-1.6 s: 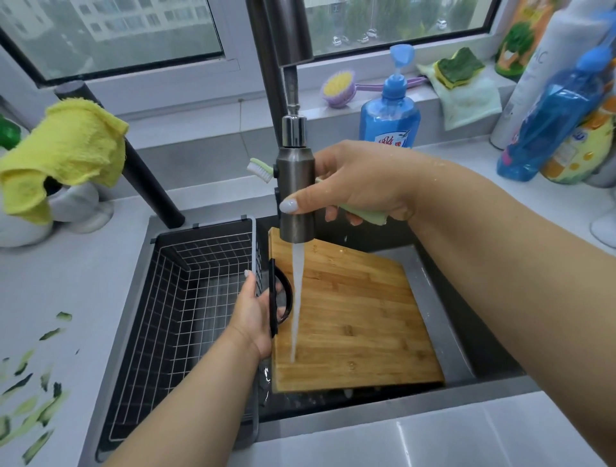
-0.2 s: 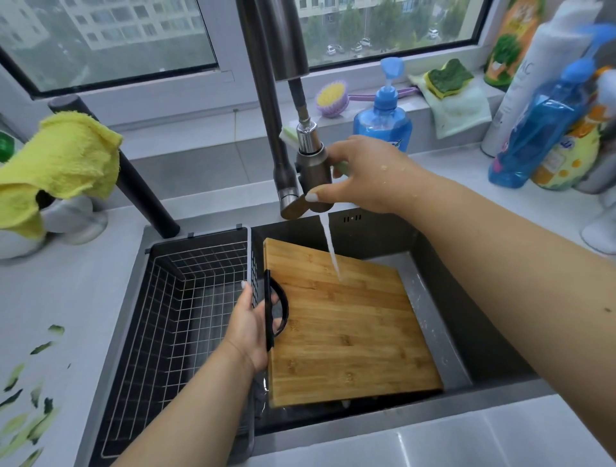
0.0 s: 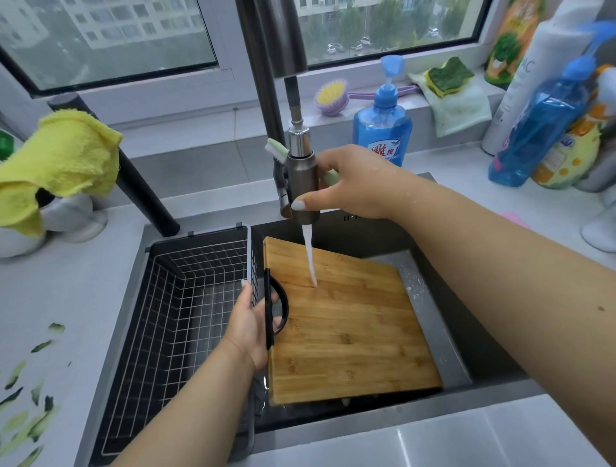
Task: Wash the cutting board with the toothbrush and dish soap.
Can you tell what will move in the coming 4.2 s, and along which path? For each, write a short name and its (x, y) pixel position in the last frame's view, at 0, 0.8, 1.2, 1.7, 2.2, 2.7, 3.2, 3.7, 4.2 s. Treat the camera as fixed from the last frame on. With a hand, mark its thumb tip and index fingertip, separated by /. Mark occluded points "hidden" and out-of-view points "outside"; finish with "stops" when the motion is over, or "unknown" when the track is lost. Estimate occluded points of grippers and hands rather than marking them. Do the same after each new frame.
pull-out faucet spray head: (303, 188) (307, 192) (306, 206) (329, 200) (299, 188) (306, 153) (299, 131) stops
pale green toothbrush: (325, 176) (331, 179) (330, 198) (356, 191) (326, 181) (335, 152) (325, 126) (344, 217) (343, 301)
left hand: (249, 277)/(293, 293) (247, 277)/(292, 292) (249, 277)/(293, 293) (250, 277)/(292, 293) (249, 277)/(292, 293) (250, 277)/(291, 292) (252, 277)/(291, 292) (257, 278)/(291, 292) (280, 285)/(294, 302)
right hand: (291, 199)/(299, 185) (292, 203)/(300, 190) (291, 216)/(301, 207) (315, 212)/(321, 202) (284, 197)/(295, 188) (292, 159)/(303, 165) (281, 127)/(288, 138) (302, 213)/(309, 216) (338, 304)/(316, 283)

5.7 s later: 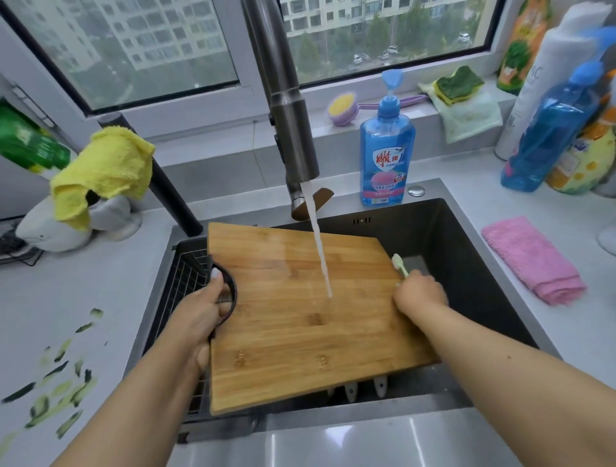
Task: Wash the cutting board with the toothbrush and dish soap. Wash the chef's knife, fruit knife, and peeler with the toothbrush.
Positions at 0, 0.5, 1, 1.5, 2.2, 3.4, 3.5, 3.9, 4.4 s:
bamboo cutting board: (310, 310) (270, 316) (213, 315) (155, 307) (176, 316) (172, 322) (158, 323) stops
pale green toothbrush: (403, 271) (360, 285) (304, 289) (246, 283) (265, 286) (263, 285) (271, 288) (363, 316) (397, 325)
left hand: (223, 266)/(242, 286) (151, 276)/(172, 302) (44, 287)/(75, 314) outside/(2, 303) (52, 274)/(80, 297) (98, 276)/(82, 262) (142, 271)/(142, 260) (324, 309)/(326, 318) (339, 339)/(338, 345)
right hand: (404, 282)/(411, 282) (354, 293)/(366, 311) (299, 304)/(314, 313) (248, 295)/(253, 301) (267, 303)/(274, 296) (263, 302)/(271, 298) (269, 300)/(276, 298) (374, 334)/(370, 332) (397, 327)/(398, 325)

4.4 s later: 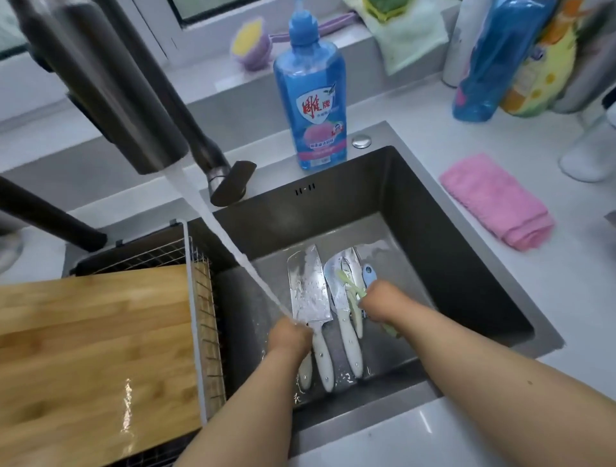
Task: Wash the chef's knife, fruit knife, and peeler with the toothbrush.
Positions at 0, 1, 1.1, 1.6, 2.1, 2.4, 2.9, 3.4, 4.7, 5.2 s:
pale green toothbrush: (364, 300) (360, 294) (360, 295) (356, 282) (332, 335) (330, 324) (326, 298) (335, 295) (319, 297) (326, 295)
white-handled cleaver: (306, 300) (302, 300) (301, 301) (280, 293) (320, 312) (314, 309) (301, 301) (297, 305) stops
left hand: (305, 329)/(305, 336) (308, 334)/(297, 337) (302, 331)/(290, 337) (285, 314)/(275, 323) (292, 357)/(290, 357) (289, 355)/(285, 360) (281, 336)/(276, 342) (268, 350)/(258, 330) (306, 370)/(299, 369) (301, 373)/(288, 370)
right hand: (363, 303)/(365, 300) (364, 300)/(363, 299) (364, 301)/(363, 297) (361, 292)/(360, 297) (347, 335)/(339, 332) (346, 324)/(336, 322) (341, 302)/(332, 297) (351, 300)/(343, 298) (330, 307)/(325, 299) (338, 303)/(333, 299)

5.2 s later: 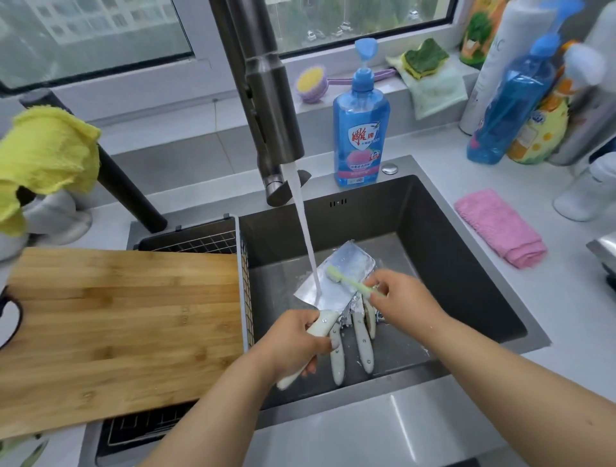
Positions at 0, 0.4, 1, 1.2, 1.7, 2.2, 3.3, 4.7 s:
pale green toothbrush: (357, 285) (374, 262) (338, 306) (356, 299) (380, 270) (356, 278) (384, 262) (347, 291)
white-handled cleaver: (331, 292) (332, 291) (321, 283) (321, 281) (324, 284) (332, 289) (324, 296) (195, 302)
left hand: (334, 343)/(324, 340) (333, 342)/(324, 338) (319, 332)/(315, 329) (319, 330)/(308, 327) (322, 332)/(310, 330) (331, 343)/(318, 319) (308, 344)/(305, 336) (188, 326)/(191, 333)
right hand: (367, 292)/(362, 290) (382, 268)/(380, 264) (350, 313)/(347, 311) (369, 306)/(363, 306) (385, 277)/(383, 277) (369, 286)/(365, 287) (393, 267)/(390, 267) (353, 297)/(353, 298)

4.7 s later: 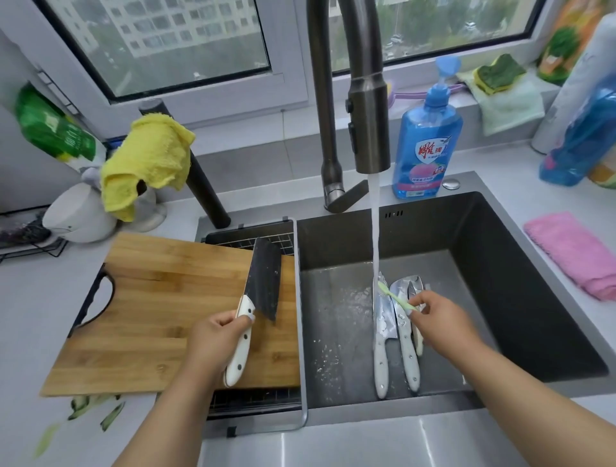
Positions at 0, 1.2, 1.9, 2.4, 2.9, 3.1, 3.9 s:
pale green toothbrush: (402, 303) (407, 307) (434, 297) (429, 300) (416, 308) (403, 329) (423, 308)
white-handled cleaver: (256, 297) (276, 311) stops
white-handled pointed chef's knife: (383, 331) (383, 331) (383, 331) (383, 326) (374, 309) (375, 316) (382, 319)
left hand: (252, 318)/(253, 324) (274, 335)/(259, 344) (384, 326)/(379, 327) (389, 348)/(379, 345) (375, 326)/(355, 326) (375, 332)/(349, 328) (371, 335)/(354, 330)
right hand: (408, 310)/(408, 311) (411, 314)/(410, 314) (440, 305)/(439, 304) (434, 306)/(434, 306) (423, 316)/(423, 314) (410, 333)/(406, 331) (433, 316)/(427, 315)

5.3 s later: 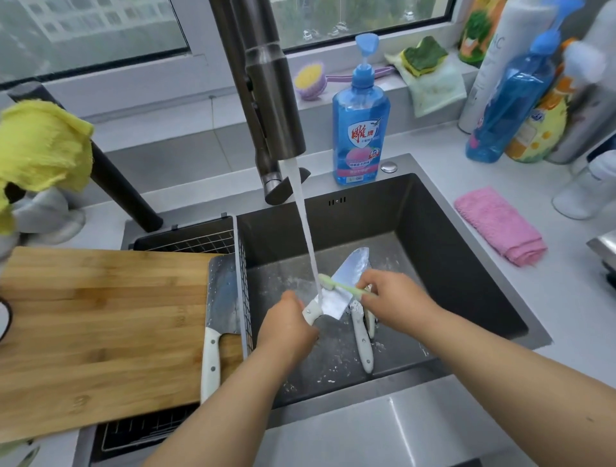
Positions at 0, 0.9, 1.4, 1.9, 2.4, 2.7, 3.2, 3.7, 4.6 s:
pale green toothbrush: (350, 289) (359, 291) (346, 302) (352, 297) (365, 291) (358, 293) (367, 273) (337, 313) (344, 292)
white-handled pointed chef's knife: (333, 296) (329, 301) (328, 290) (333, 302) (325, 307) (320, 305) (327, 301) (317, 306) (316, 300)
left hand: (311, 328)/(300, 313) (340, 335)/(328, 335) (342, 322)/(331, 327) (347, 327)/(331, 336) (339, 336)/(323, 340) (335, 331)/(320, 336) (337, 334)/(325, 337) (326, 341)/(313, 338) (314, 309)/(315, 325)
right hand: (363, 295)/(360, 297) (366, 299)/(361, 296) (357, 309)/(354, 311) (361, 304)/(357, 304) (374, 298)/(370, 300) (367, 300)/(364, 302) (379, 279)/(374, 282) (347, 319)/(347, 322) (352, 301)/(348, 300)

